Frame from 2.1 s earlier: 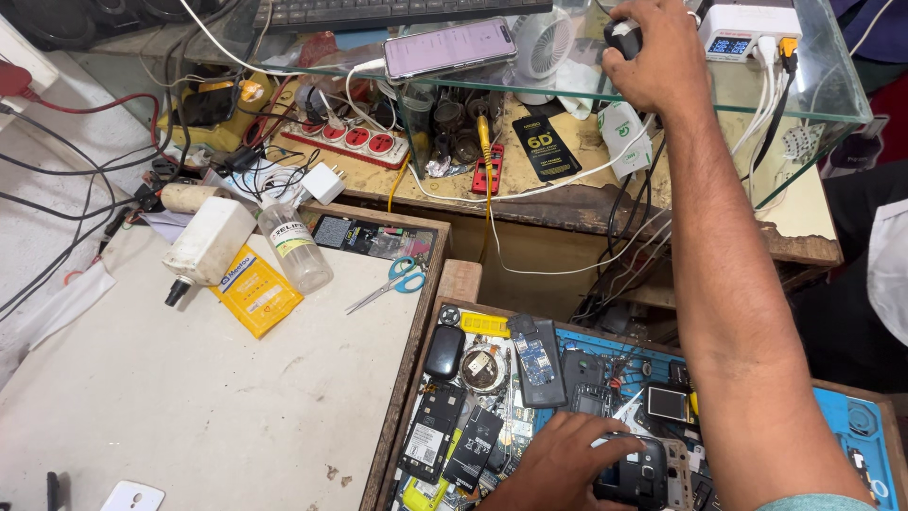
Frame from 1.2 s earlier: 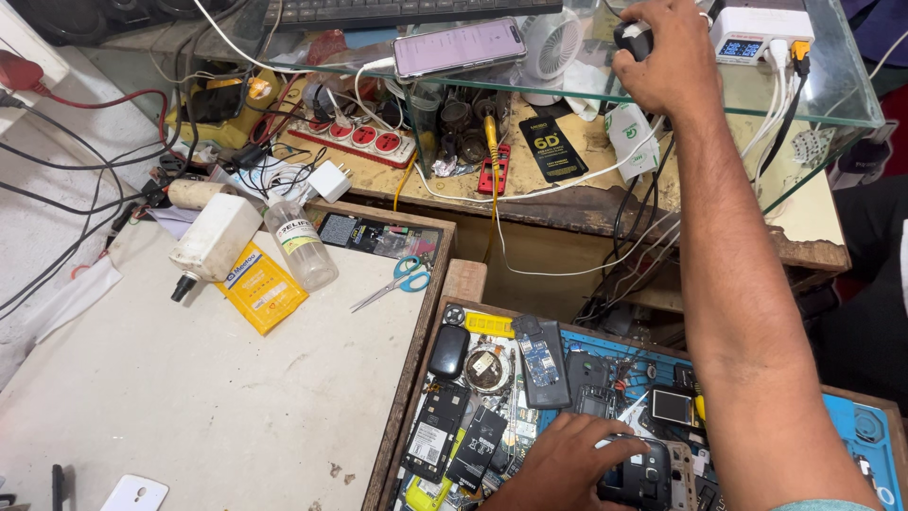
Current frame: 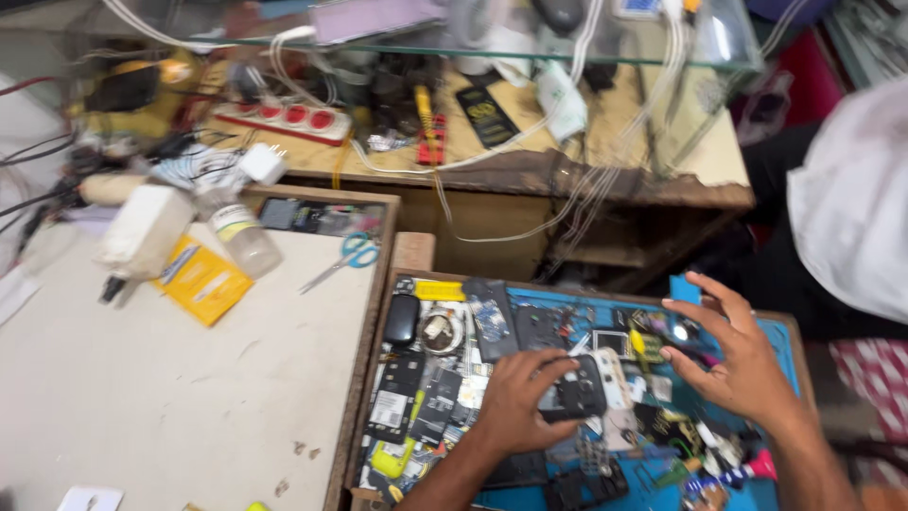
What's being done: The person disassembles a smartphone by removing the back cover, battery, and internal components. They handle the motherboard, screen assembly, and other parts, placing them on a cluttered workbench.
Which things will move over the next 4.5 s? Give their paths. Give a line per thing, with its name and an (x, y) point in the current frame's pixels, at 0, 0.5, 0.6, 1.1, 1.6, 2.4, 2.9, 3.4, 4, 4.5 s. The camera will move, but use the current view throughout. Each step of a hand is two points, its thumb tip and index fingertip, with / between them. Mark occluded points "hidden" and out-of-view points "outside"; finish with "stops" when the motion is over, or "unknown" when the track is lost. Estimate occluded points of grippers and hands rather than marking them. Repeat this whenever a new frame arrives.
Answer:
gold phone frame: (611, 379) (591, 378) (590, 366) (585, 369) (572, 375) (567, 368) (563, 374) (568, 370) (569, 368) (571, 358)
black smartphone frame: (572, 389) (558, 390) (565, 380) (571, 372) (562, 369) (559, 372) (553, 376) (559, 372) (559, 368) (560, 360)
left hand: (574, 425)/(573, 367) (578, 424)/(561, 353) (588, 417)/(564, 334) (596, 387)/(575, 326) (588, 398)/(567, 328) (587, 395)/(565, 331) (579, 399)/(557, 337) (586, 396)/(559, 327) (588, 399)/(560, 328) (590, 390)/(570, 329)
right hand: (663, 353)/(665, 303) (586, 447)/(604, 369) (572, 455)/(594, 371) (573, 444)/(585, 379) (578, 443)/(577, 396) (581, 437)/(586, 428) (574, 430)/(576, 406) (576, 418)/(574, 402) (585, 410)/(583, 403) (734, 79)/(709, 43)

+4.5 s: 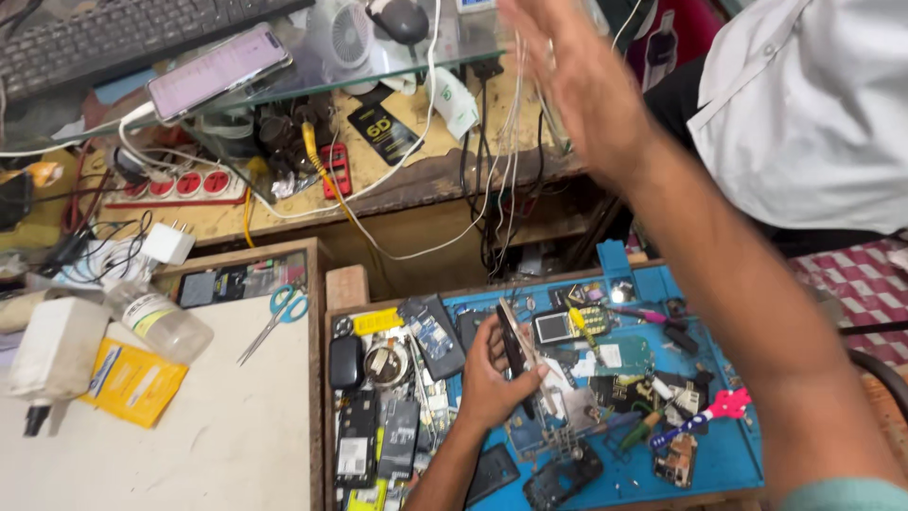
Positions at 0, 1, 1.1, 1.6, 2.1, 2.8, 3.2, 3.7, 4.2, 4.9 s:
gold phone frame: (519, 345) (521, 354) (518, 349) (493, 339) (496, 338) (536, 337) (538, 330) (543, 331) (540, 333) (513, 350)
black smartphone frame: (509, 351) (509, 358) (507, 354) (471, 345) (477, 341) (525, 358) (527, 355) (534, 355) (530, 356) (499, 358)
left hand: (544, 370)/(511, 317) (544, 379)/(504, 324) (544, 378)/(501, 318) (493, 356)/(495, 318) (502, 354)/(492, 323) (562, 387)/(512, 321) (561, 382)/(512, 315) (563, 379)/(512, 317) (560, 376)/(510, 316) (531, 366)/(504, 319)
right hand: (537, 58)/(520, 20) (539, 376)/(536, 360) (542, 377)/(542, 365) (528, 413)/(525, 366) (522, 413)/(523, 377) (551, 336)/(538, 312) (562, 340)/(545, 314) (564, 338)/(548, 322) (564, 341)/(545, 320) (572, 337)/(565, 316)

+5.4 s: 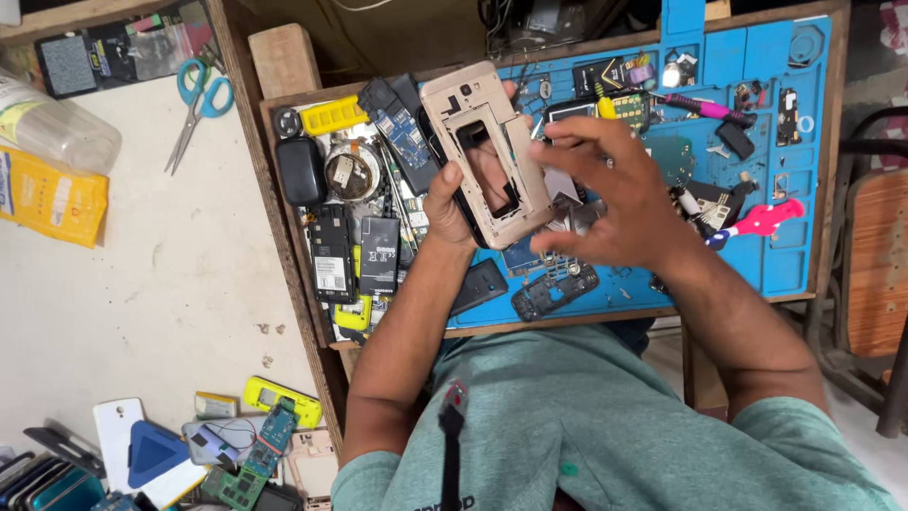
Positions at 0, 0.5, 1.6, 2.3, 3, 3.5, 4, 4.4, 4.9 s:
gold phone frame: (487, 153) (503, 160) (494, 172) (492, 170) (494, 159) (481, 146) (473, 134) stops
black smartphone frame: (475, 163) (487, 185) (501, 194) (499, 197) (497, 185) (473, 153) (445, 146) (457, 144) (456, 145)
left hand: (455, 174)/(503, 94) (501, 202)/(498, 96) (487, 221)/(499, 108) (486, 221)/(490, 106) (485, 204)/(498, 108) (446, 173)/(498, 112) (491, 160)/(455, 102) (512, 154)/(437, 98) (522, 157)/(426, 103)
right hand: (531, 238)/(540, 154) (542, 179)/(544, 132) (550, 192)/(572, 146) (548, 194)/(574, 149) (548, 171)/(560, 136) (550, 186)/(547, 157) (542, 214)/(536, 180) (545, 205)/(533, 174) (546, 196)/(542, 167)

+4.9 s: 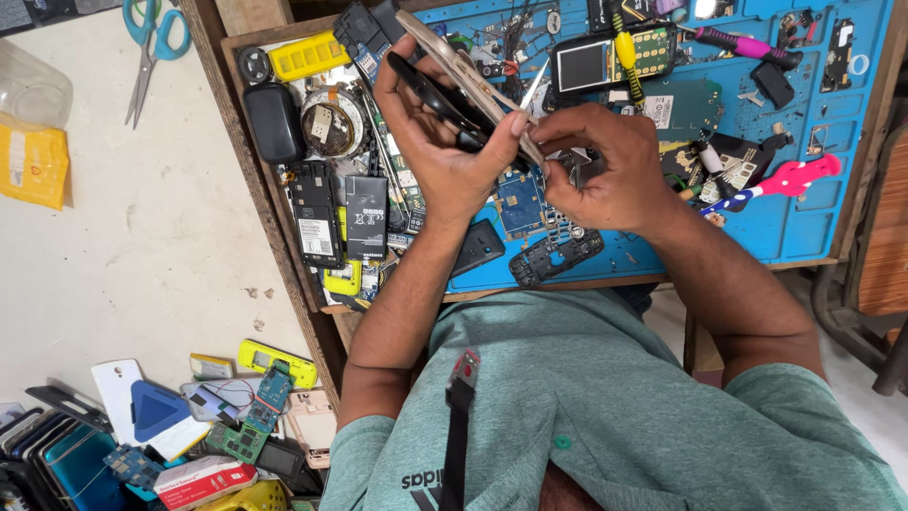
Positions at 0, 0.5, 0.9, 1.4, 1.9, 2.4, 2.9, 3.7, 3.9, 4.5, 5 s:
gold phone frame: (468, 85) (471, 89) (471, 89) (488, 94) (532, 119) (500, 121) (500, 109) (491, 103) (504, 111) (488, 100) (432, 104)
black smartphone frame: (443, 105) (447, 110) (449, 111) (459, 102) (501, 116) (488, 114) (480, 130) (468, 140) (481, 150) (533, 157) (705, 129)
left hand: (519, 120)/(406, 55) (522, 127)/(409, 55) (521, 128)/(406, 52) (522, 126)/(433, 32) (557, 164)/(497, 50) (445, 127)/(537, 77) (477, 149)/(510, 69) (467, 139)/(496, 54) (494, 156)/(501, 64) (486, 144)/(492, 56) (384, 122)/(416, 52)
right hand: (547, 163)/(542, 130) (551, 158)/(558, 142) (553, 156)/(558, 146) (553, 156)/(578, 86) (545, 121)/(554, 60) (561, 106)/(578, 53) (520, 139)/(545, 64) (534, 228)/(579, 123) (544, 218)/(612, 113) (531, 214)/(588, 100) (684, 193)/(728, 125)

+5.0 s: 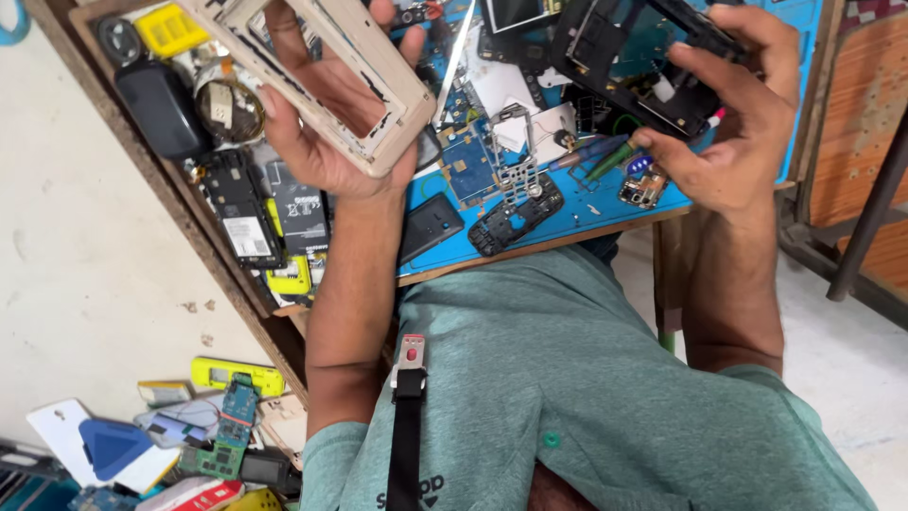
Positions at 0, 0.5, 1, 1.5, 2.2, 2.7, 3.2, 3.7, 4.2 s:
gold phone frame: (319, 71) (188, 130) (165, 215) (417, 226) (379, 233) (261, 264) (257, 253) (273, 260) (257, 265)
black smartphone frame: (650, 60) (633, 57) (562, 102) (487, 215) (397, 226) (237, 212) (211, 204) (207, 223) (170, 231)
screen assembly with blue circuit board: (247, 33) (247, 33) (247, 33) (247, 33) (247, 33) (247, 33) (283, 77) (205, 200) (175, 209)
dark grey smartphone housing: (331, 38) (331, 38) (331, 38) (331, 38) (331, 38) (331, 38) (331, 38) (331, 38) (341, 72)
keypad phone front cover: hidden (365, 118) (365, 118) (365, 118) (365, 118) (365, 118) (365, 118) (365, 118) (350, 55)
left hand: (261, 104)/(282, 3) (121, 197)/(102, 50) (223, 281)/(139, 175) (430, 278)/(381, 164) (407, 287)/(385, 173) (215, 268)/(252, 156) (196, 254)/(214, 137) (224, 245)/(202, 146) (194, 254)/(170, 155)
right hand: (633, 138)/(675, 52) (631, 135)/(667, 53) (567, 170)/(581, 107) (496, 218)/(457, 194) (388, 243)/(363, 202) (273, 83)/outside (297, 78)/(294, 4) (320, 258)/(253, 195) (356, 116)/(300, 11)

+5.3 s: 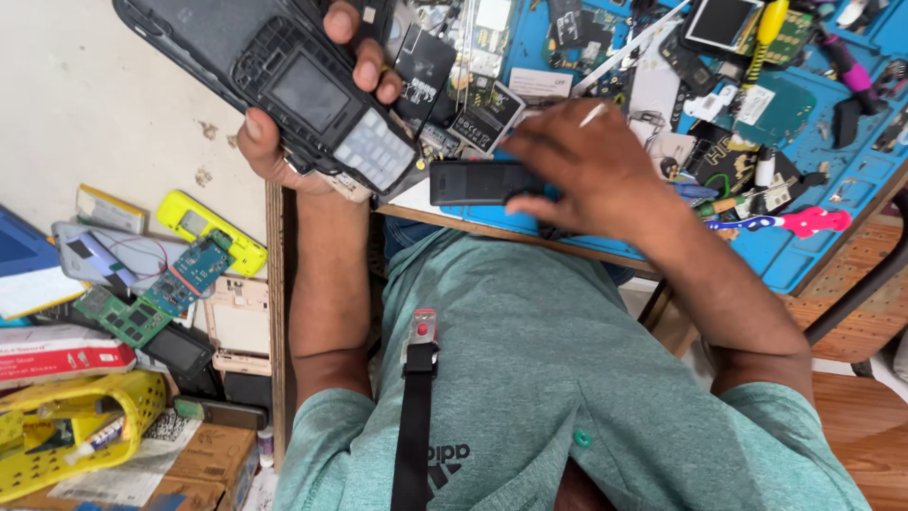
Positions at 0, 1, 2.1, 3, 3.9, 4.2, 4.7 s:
gold phone frame: (333, 180) (461, 114) (513, 176) (539, 140) (491, 149) (487, 174) (523, 139)
black smartphone frame: (284, 142) (461, 71) (479, 70) (544, 85) (448, 29) (432, 50) (527, 72)
screen assembly with blue circuit board: hidden (477, 45) hidden (571, 73) hidden hidden (554, 54)
dark grey smartphone housing: (206, 40) hidden outside hidden outside outside hidden
keypad phone front cover: (326, 111) (562, 148) (638, 179) (658, 221) (634, 159) (625, 178) hidden
narrow black back cover: (485, 182) (531, 55) (570, 97) (615, 135) (560, 64) (541, 89) (593, 87)
small black phone chassis: hidden (639, 200) (879, 140) (758, 184) (846, 107) outside (743, 83)
left hand: (254, 126)/(311, 17) (518, 123)/(535, 45) (540, 138)/outside (595, 165)/(609, 100) (509, 97)/outside (491, 120)/outside (579, 141)/(583, 55)
right hand: (517, 213)/(507, 143) (533, 216)/(551, 128) (825, 184)/(791, 122) (629, 196)/(653, 152) (716, 119)/(730, 86) (876, 129)/(890, 99) (619, 161)/(667, 54)

